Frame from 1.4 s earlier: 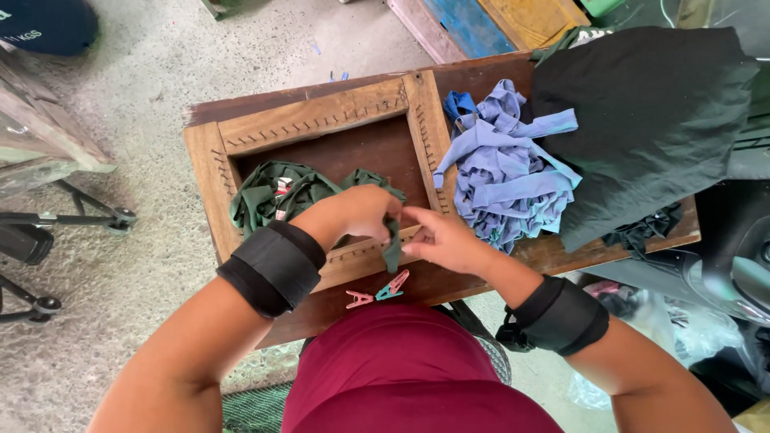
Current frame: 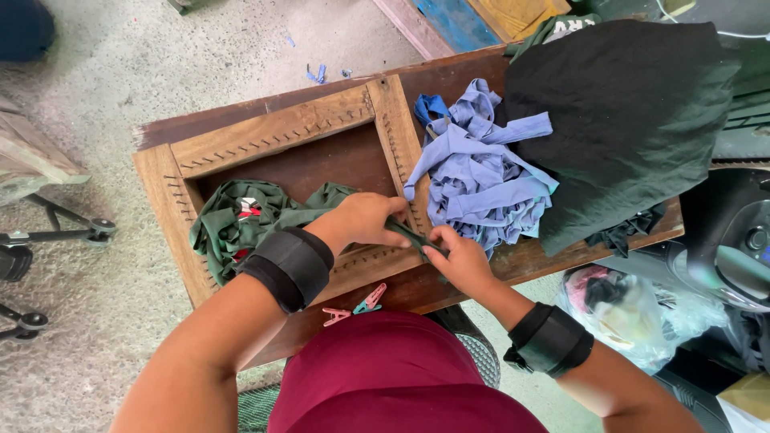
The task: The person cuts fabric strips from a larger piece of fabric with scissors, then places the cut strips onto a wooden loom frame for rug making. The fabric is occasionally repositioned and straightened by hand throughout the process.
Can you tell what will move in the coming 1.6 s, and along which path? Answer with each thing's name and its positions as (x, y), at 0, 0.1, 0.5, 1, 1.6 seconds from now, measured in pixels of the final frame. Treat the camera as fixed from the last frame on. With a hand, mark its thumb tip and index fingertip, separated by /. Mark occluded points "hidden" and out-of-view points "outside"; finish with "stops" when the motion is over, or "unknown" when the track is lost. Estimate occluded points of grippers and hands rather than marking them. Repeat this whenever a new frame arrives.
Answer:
dark green fabric strip: (409, 235) (411, 243) (408, 237) (389, 226) (365, 187)
left hand: (403, 246)/(401, 216) (409, 235)/(392, 224) (396, 241)/(396, 219) (372, 215)/(363, 207) (329, 145)/(316, 148)
right hand: (426, 249)/(434, 241) (422, 256)/(434, 241) (421, 255)/(419, 245) (416, 267)/(418, 258) (419, 231)/(416, 218)

